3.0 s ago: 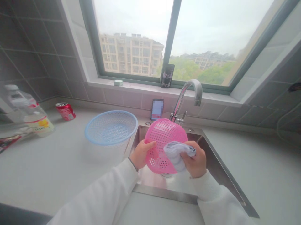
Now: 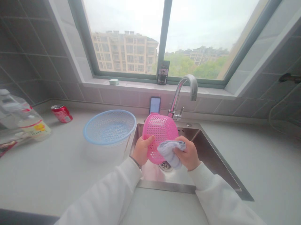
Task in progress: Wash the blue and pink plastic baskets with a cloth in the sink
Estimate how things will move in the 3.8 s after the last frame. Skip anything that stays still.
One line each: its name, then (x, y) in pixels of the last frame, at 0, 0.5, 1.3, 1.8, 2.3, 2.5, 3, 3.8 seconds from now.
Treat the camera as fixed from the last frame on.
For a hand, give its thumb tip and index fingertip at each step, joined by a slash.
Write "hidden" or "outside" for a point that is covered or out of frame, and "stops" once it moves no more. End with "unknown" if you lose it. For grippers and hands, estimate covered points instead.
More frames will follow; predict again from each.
pink plastic basket: (160, 137) (166, 139) (161, 136) (168, 137) (172, 144) (175, 149) (177, 153) (166, 140)
white-grey cloth: (171, 152) (199, 135) (181, 149) (203, 137) (202, 139) (202, 137) (203, 139) (157, 163)
left hand: (155, 136)/(155, 138) (153, 137)/(153, 142) (148, 133)/(149, 136) (148, 135)/(151, 133) (158, 153)/(156, 152) (161, 161)/(159, 161) (163, 167)/(157, 166) (150, 137)/(164, 152)
right hand: (173, 145)/(175, 145) (200, 128)/(204, 133) (182, 142)/(185, 143) (201, 129)/(204, 135) (198, 131)/(197, 133) (195, 131)/(195, 135) (199, 131)/(203, 135) (158, 166)/(161, 166)

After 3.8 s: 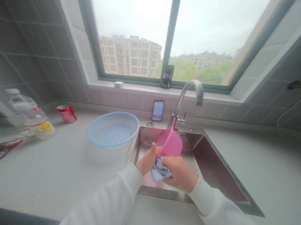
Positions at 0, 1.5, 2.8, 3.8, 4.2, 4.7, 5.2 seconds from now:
pink plastic basket: (170, 145) (183, 158) (162, 135) (156, 134) (166, 133) (167, 146) (171, 153)
white-grey cloth: (160, 169) hidden (189, 149) (176, 151) (173, 156) (198, 147) (194, 141)
left hand: (154, 142)/(167, 158) (167, 176)/(160, 173) (141, 133)/(146, 136) (143, 137)/(158, 133) (165, 152)/(175, 147) (181, 179)/(174, 177) (189, 182)/(174, 178)
right hand: (161, 172)/(164, 172) (197, 136)/(195, 143) (197, 142)/(195, 146) (177, 151)/(181, 149) (172, 156)/(177, 155) (200, 141)/(203, 143) (190, 142)/(196, 144)

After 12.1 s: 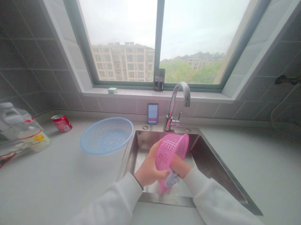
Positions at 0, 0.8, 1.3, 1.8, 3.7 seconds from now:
pink plastic basket: (172, 159) (173, 156) (174, 151) (169, 151) (176, 145)
white-grey cloth: (172, 178) (166, 162) (171, 165) (171, 164) hidden
left hand: (169, 173)/(162, 141) (157, 147)/(147, 134) (171, 168)/(165, 139) (169, 163)/(158, 140) (172, 163)/(165, 141)
right hand: (159, 156)/(156, 149) (158, 150)/(155, 149) (164, 144)/(157, 144) (164, 144)/(157, 143) unknown

